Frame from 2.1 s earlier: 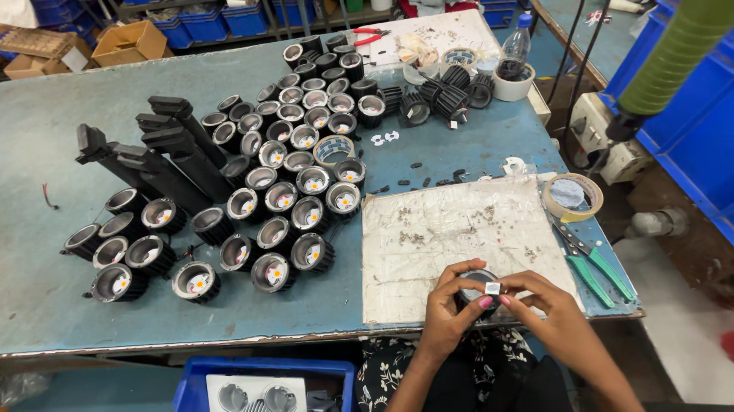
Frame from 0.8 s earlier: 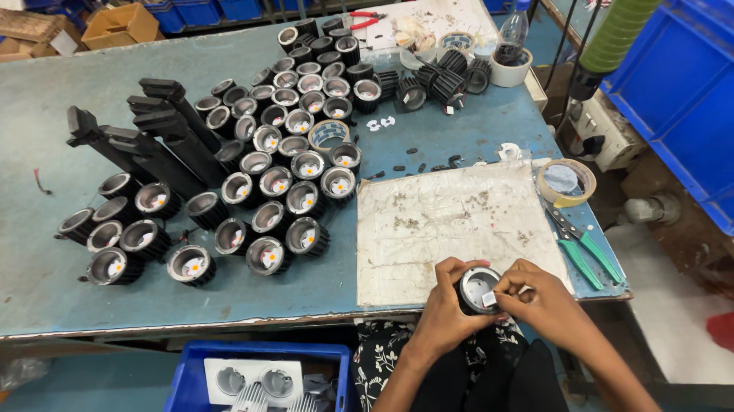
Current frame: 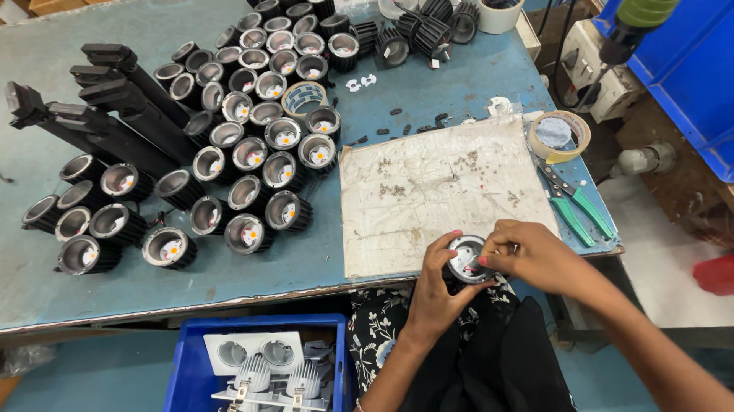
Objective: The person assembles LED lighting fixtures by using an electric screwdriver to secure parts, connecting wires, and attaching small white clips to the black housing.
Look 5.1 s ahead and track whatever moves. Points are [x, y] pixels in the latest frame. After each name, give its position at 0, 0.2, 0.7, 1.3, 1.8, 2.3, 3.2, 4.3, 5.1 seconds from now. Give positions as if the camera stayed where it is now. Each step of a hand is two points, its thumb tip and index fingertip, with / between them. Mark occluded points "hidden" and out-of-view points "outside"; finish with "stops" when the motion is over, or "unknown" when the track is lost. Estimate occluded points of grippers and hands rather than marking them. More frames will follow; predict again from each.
left hand: [491, 285]/[454, 251] [489, 283]/[460, 251] [488, 279]/[462, 248] [484, 282]/[468, 248] [483, 285]/[465, 254] [482, 286]/[467, 252] [481, 284]/[464, 247] [481, 283]/[465, 253] [486, 284]/[448, 233]
right hand: [484, 262]/[488, 260] [483, 260]/[490, 258] [485, 254]/[494, 256] [481, 256]/[482, 250] [496, 280]/[470, 257] [500, 286]/[473, 264] [499, 279]/[482, 249] [506, 276]/[487, 253] [507, 202]/[488, 192]

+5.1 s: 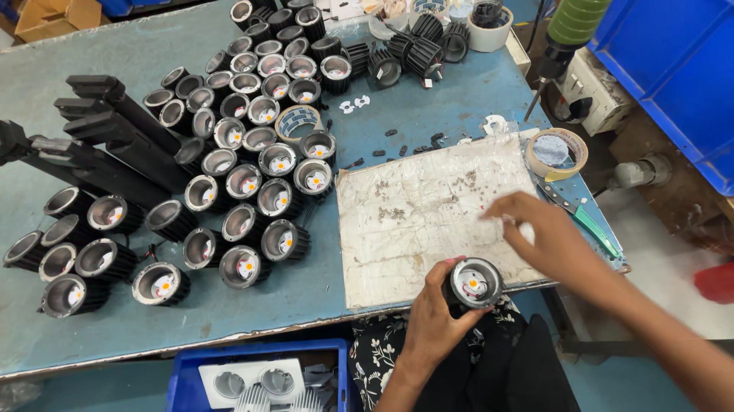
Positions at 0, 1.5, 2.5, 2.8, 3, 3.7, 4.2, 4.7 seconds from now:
small white plastic clip: [362, 101] [492, 257] [481, 299] [471, 296] [472, 298] [486, 294] stops
left hand: [490, 311]/[449, 261] [487, 312]/[451, 274] [489, 313]/[449, 274] [488, 313]/[447, 272] [487, 312]/[453, 275] [488, 317]/[483, 281] [491, 318]/[479, 285] [486, 318]/[476, 291]
right hand: [507, 227]/[487, 218] [494, 248]/[490, 249] [493, 306]/[470, 276] [488, 296]/[465, 272] [487, 296]/[463, 276] [518, 261]/[514, 247] [529, 241]/[525, 238] [526, 237]/[527, 233]

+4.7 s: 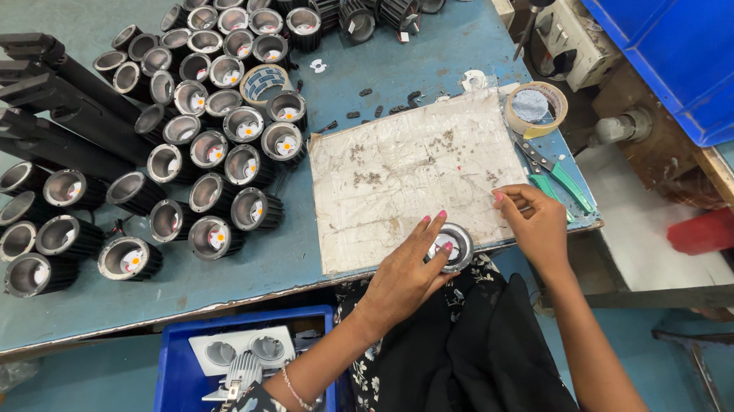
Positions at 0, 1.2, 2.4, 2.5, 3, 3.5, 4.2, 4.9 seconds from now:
right hand: [497, 197]/[498, 192] [497, 199]/[500, 192] [503, 197]/[499, 191] [502, 206]/[496, 200] [467, 263]/[449, 234] [468, 261]/[447, 236] [412, 116]/[390, 112] [359, 147]/[363, 146]

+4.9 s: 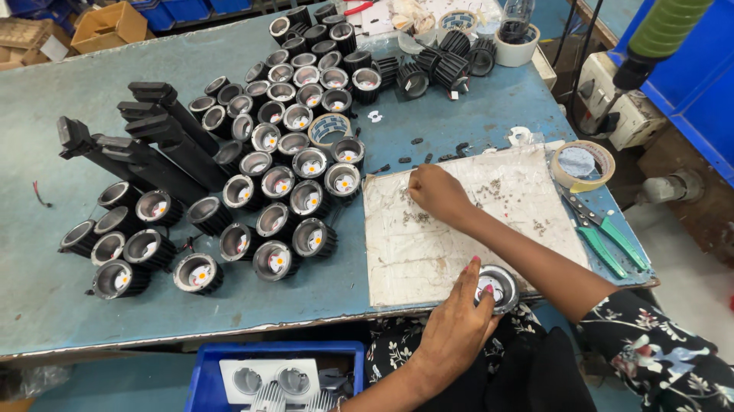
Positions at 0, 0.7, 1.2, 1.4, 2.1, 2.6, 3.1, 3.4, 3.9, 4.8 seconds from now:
green electric screwdriver: [659, 37] [659, 37] [659, 37] [659, 37] [659, 37] [659, 37] [659, 37] [703, 18] [708, 59] [675, 120]
right hand: [411, 191]/[415, 190] [431, 198]/[429, 193] [418, 198]/[423, 198] [459, 201]/[460, 197] [580, 139]/[584, 134] [592, 149]/[602, 143] [590, 157]/[598, 157] [594, 155]/[605, 109] [630, 22]/[606, 65] [552, 216]/[535, 207]

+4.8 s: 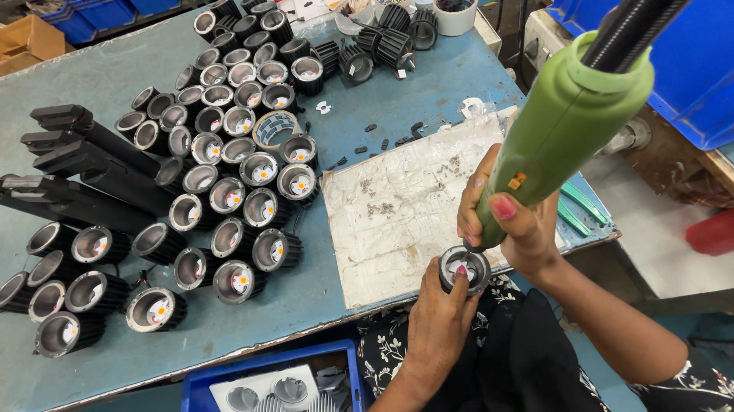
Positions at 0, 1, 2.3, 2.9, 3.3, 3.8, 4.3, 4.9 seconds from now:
black round LED housing: [464, 270] [461, 267] [437, 234] stops
small white plastic clip: [462, 270] [460, 268] [436, 234] stops
green electric screwdriver: [556, 137] [625, 148] [672, 291] [674, 246] [653, 257] [560, 332] [534, 321] [604, 233]
left hand: [478, 294]/[461, 268] [479, 288]/[459, 267] [356, 224]/[354, 220] [360, 220]/[352, 222] [453, 298]/[438, 277] [455, 309]/[438, 282] [457, 308]/[446, 283] [443, 257]/[397, 194]
right hand: [496, 201]/[482, 190] [587, 160]/[524, 159] [659, 244]/[687, 254] [700, 148]/[677, 180] [701, 162]/[646, 198] outside/[573, 207] [714, 306]/[566, 208] [703, 159]/[628, 177]

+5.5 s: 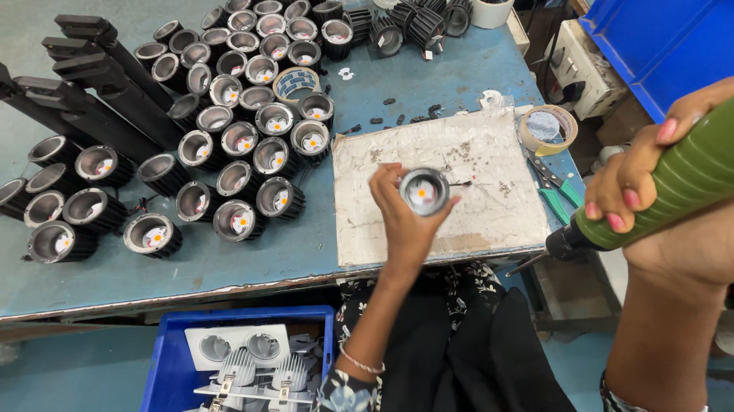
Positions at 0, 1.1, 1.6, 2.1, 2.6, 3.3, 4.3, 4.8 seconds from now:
black round LED housing: [423, 192] [438, 228] [437, 225] [436, 223] [437, 221] [436, 225] stops
small white plastic clip: [422, 192] [435, 229] stops
green electric screwdriver: [663, 183] [561, 118] [527, 100] [511, 97] [501, 105] [515, 105] [535, 82] [516, 90]
left hand: [459, 200]/[405, 172] [442, 252]/[432, 227] [447, 250]/[430, 227] [445, 246]/[428, 225] [445, 246]/[430, 226] [444, 249]/[432, 227] [461, 242]/[431, 201] [458, 240]/[432, 200]
right hand: outside/[670, 168] [637, 157]/[526, 133] [558, 133]/[489, 129] [513, 131]/[460, 134] [494, 145]/[451, 141] [515, 144]/[460, 143] [555, 116]/[467, 127] [521, 134]/[451, 134]

